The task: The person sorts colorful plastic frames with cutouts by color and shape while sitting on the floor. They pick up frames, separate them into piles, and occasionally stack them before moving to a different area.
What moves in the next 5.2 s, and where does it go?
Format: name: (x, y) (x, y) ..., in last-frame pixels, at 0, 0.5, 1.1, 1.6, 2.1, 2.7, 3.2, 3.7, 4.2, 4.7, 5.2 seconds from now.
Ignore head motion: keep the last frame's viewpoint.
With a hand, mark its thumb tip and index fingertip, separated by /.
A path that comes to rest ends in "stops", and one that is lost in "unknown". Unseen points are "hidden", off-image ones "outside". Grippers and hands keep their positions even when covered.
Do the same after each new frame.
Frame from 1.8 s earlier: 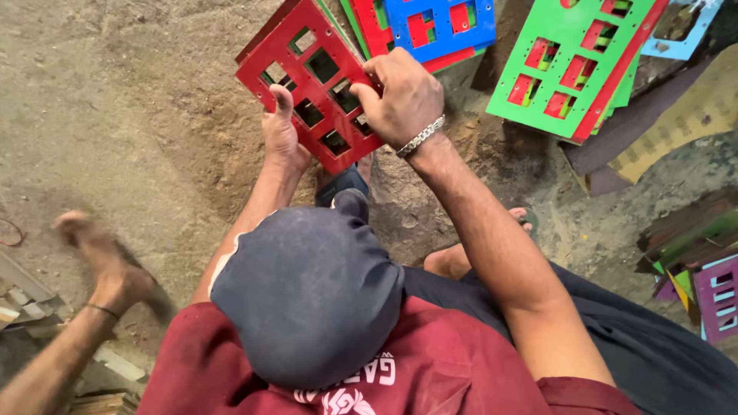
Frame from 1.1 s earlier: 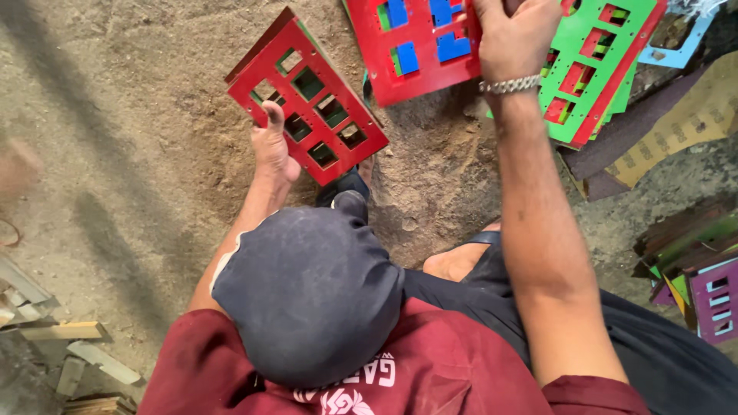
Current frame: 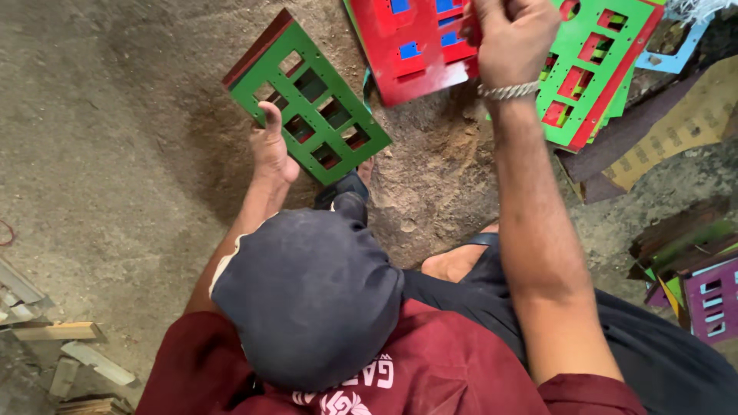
green plastic frame: (309, 103) (322, 87) (436, 23) (437, 19) (437, 19) hidden hidden hidden hidden hidden hidden
dark green plastic frame: hidden hidden (301, 101) (325, 82) (354, 64) (434, 35) (434, 35) hidden hidden hidden hidden
red plastic frame: hidden hidden hidden hidden (307, 85) (314, 88) (398, 38) (439, 18) hidden hidden hidden
red plastic frame: hidden hidden hidden hidden hidden hidden (310, 89) (314, 86) (374, 49) (431, 21) (431, 21)
green plastic frame: hidden hidden hidden hidden hidden hidden hidden hidden (307, 93) (315, 88) (380, 46)
left hand: (265, 102)/(273, 94) (277, 90)/(295, 75) (257, 105)/(270, 97) (276, 83)/(299, 73) (285, 87)/(304, 77) (271, 91)/(297, 75) (268, 91)/(291, 86) (267, 90)/(298, 77) (267, 88)/(291, 85) (237, 89)/(280, 64) (271, 85)/(291, 80)
right hand: outside/(473, 9) (357, 89)/(373, 71) outside/(495, 8) (368, 75)/(379, 72) (394, 50)/(399, 39) (359, 90)/(375, 70) (447, 4)/(450, 8) (361, 86)/(379, 69) (435, 19)/(439, 19) (375, 69)/(391, 46) (435, 21)/(440, 15)

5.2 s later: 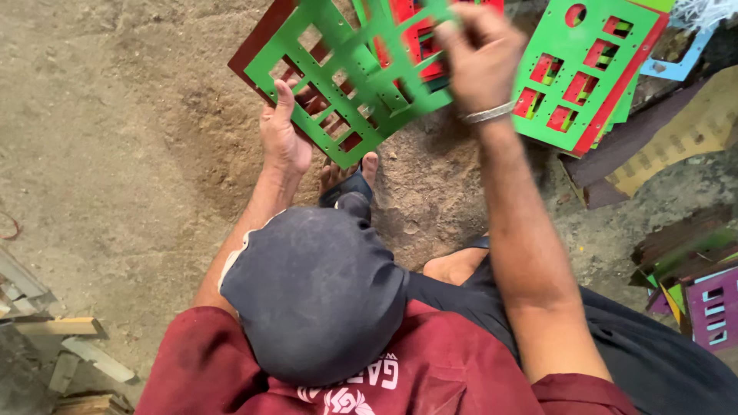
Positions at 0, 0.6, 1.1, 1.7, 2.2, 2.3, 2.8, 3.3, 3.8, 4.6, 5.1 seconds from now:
green plastic frame: (386, 48) (454, 19) (454, 19) (454, 19) hidden hidden hidden hidden hidden hidden hidden
green plastic frame: (314, 90) (328, 81) (355, 83) (382, 67) (439, 31) (439, 31) hidden hidden hidden hidden hidden
brownish red plastic frame: (256, 48) (266, 51) (304, 64) (317, 69) (336, 35) (380, 30) (410, 18) (403, 27) (409, 40) (417, 106) (403, 126)
stack of red, green and blue frames: (429, 30) (429, 30) (429, 30) (429, 30) (429, 30) (429, 30) (408, 7) (397, 12) (404, 13) (421, 77) (408, 100)
left hand: (278, 86)/(297, 81) (278, 88)/(299, 80) (300, 99)/(312, 86) (298, 93)/(321, 73) (272, 47)/(306, 41) (332, 38)/(347, 36) (391, 26)/(355, 16) (384, 24)/(371, 7) (395, 18)/outside (387, 108)/(358, 56) (394, 117)/(367, 64)
right hand: (441, 25)/(446, 19) (379, 74)/(390, 59) (404, 63)/(412, 59) (423, 40)/(425, 49) outside/(511, 7) outside/(506, 5) (413, 27)/outside (398, 38)/outside (400, 43)/outside (406, 119)/(460, 55) (389, 129)/(412, 80)

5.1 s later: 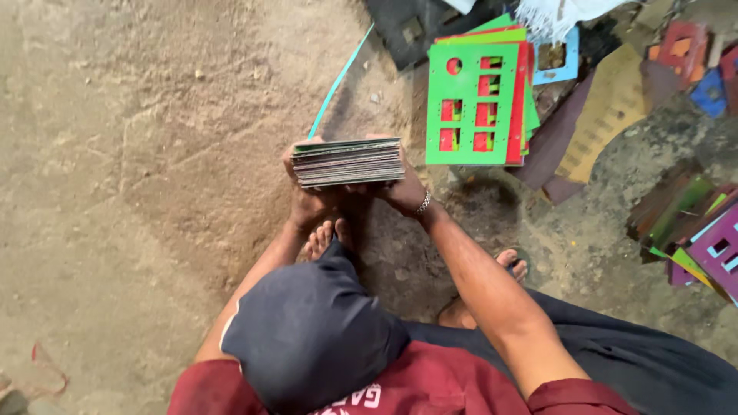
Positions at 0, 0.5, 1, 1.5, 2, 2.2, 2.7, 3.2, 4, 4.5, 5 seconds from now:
brownish red plastic frame: (349, 184) (320, 104) (314, 92) (361, 106) stops
stack of red, green and blue frames: (347, 163) (320, 99) (314, 89) (368, 102) stops
stack of multicolored frames: (709, 244) (709, 244) (709, 244) (709, 244) (709, 244) (709, 244) (707, 249) (701, 247) (695, 248) (694, 249) (700, 238)
purple plastic frame: (718, 250) (718, 250) (718, 250) (718, 250) (718, 250) (718, 250) (720, 254) (710, 250) (704, 253) (706, 250) (713, 235)
left hand: (356, 178)/(318, 145) (314, 90)/(302, 79) (291, 95)/(226, 74) (350, 67)/(342, 47) (494, 159)/(506, 128) (608, 185)/(628, 150) (664, 194)/(670, 144) (657, 223)/(637, 188) (643, 222)/(630, 189) (650, 216)/(634, 194) (655, 204)/(628, 187)
right hand: (357, 188)/(364, 144) (320, 99)/(357, 62) (303, 126)/(319, 67) (499, 148)/(506, 109) (646, 286)/(636, 286) (624, 274)/(601, 267) (640, 269)/(610, 244) (640, 256)/(613, 241) (632, 261)/(619, 247) (627, 264)/(613, 252) (645, 266)/(624, 248)

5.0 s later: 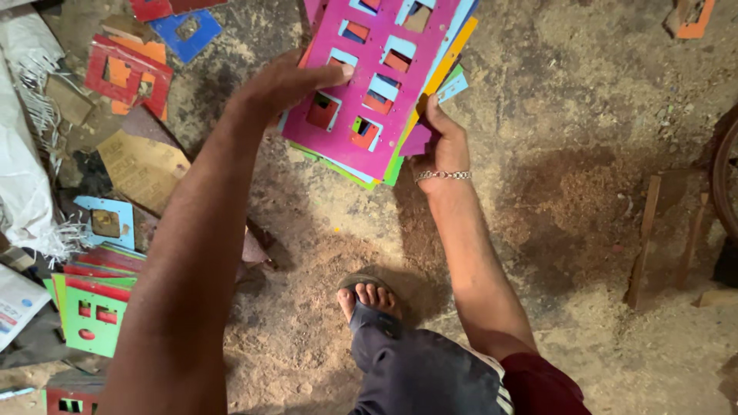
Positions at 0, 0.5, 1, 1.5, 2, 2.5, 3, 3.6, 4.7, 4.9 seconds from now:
stack of multicolored frames: (375, 78) (381, 87) (359, 168) (366, 203) (348, 221) (336, 196) (353, 174) (326, 201) (323, 211) (338, 229)
purple plastic frame: (369, 69) (378, 86) (358, 187) (365, 225) (352, 248) (341, 215) (358, 190) (329, 218) (322, 225) (366, 172)
red frame with round hole: hidden hidden (381, 71) (381, 71) (381, 71) (381, 71) (381, 71) (382, 72) (454, 142) (454, 142)
left hand: (344, 76)/(336, 70) (360, 96)/(340, 60) (363, 198)/(335, 174) (370, 235)/(329, 204) (371, 253)/(319, 220) (359, 213)/(318, 205) (384, 188)/(338, 187) (358, 223)/(323, 219) (294, 217)/(299, 217) (231, 184)/(244, 190)
right hand: (436, 98)/(416, 96) (431, 112)/(411, 103) (417, 159)/(408, 132) (428, 202)/(415, 147) (432, 199)/(408, 136) (404, 147)/(381, 126) (412, 122)/(417, 97) (411, 105)/(412, 68) (402, 153)/(417, 144) (423, 124)/(435, 113)

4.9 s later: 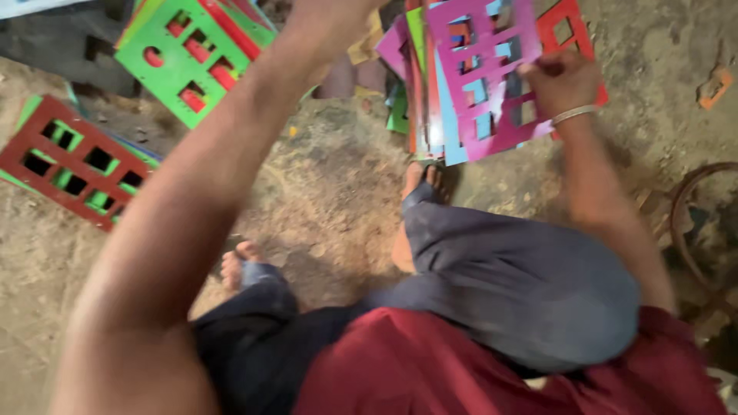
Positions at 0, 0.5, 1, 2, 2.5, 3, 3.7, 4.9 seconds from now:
purple plastic frame: (489, 69) (479, 58) (450, 67) (368, 92) (345, 93) (306, 170) hidden hidden
light blue plastic frame: (452, 110) (452, 110) (452, 110) (473, 68) (465, 105) (332, 134) (319, 144) hidden
salmon red plastic frame: hidden hidden hidden hidden hidden hidden (467, 52) (308, 152)
dark blue plastic frame: hidden hidden hidden hidden hidden hidden (462, 113) (481, 52)
left hand: (390, 4)/(385, 22) (446, 13)/(448, 26) unknown
right hand: (523, 69)/(535, 65) (551, 79)/(563, 71) (556, 66)/(566, 60) (487, 49)/(496, 43) (520, 5)/(515, 24) unknown

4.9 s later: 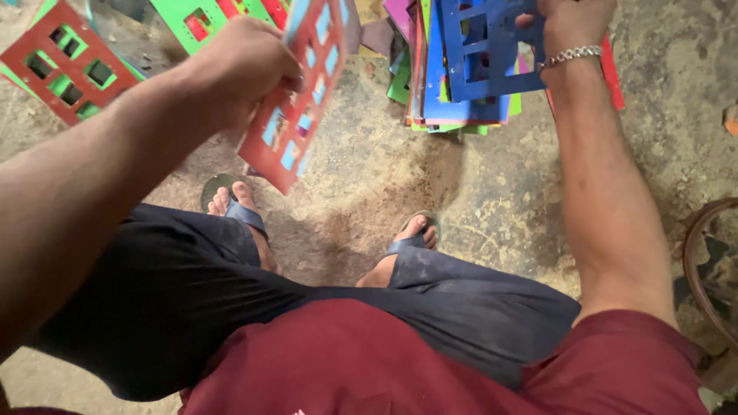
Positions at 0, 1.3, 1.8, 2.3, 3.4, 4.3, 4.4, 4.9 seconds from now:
dark blue plastic frame: (494, 40) (299, 71) (313, 74) hidden hidden hidden hidden hidden
blue plastic frame: (459, 81) (475, 54) (407, 55) (308, 79) (298, 74) hidden hidden hidden
pinkish red plastic frame: hidden hidden (464, 85) (468, 58) (317, 71) (326, 78) (313, 97) (297, 112)
lime green plastic frame: hidden hidden hidden hidden (481, 45) (386, 57) (350, 71) (329, 90)
maroon plastic frame: hidden hidden hidden hidden hidden (478, 36) (478, 36) (462, 57)
left hand: (297, 66)/(301, 66) (306, 25)/(305, 36) outside/(307, 9) (314, 28)/(313, 39) (310, 18)/(313, 18) outside/(316, 7) outside/(331, 12) (307, 27)/(314, 39)
right hand: outside (506, 28)/(526, 37) outside/(457, 1) outside/(500, 11) (387, 62)/(385, 60) (420, 20)/(418, 0) (391, 45)/(383, 34) (481, 23)/(497, 12)

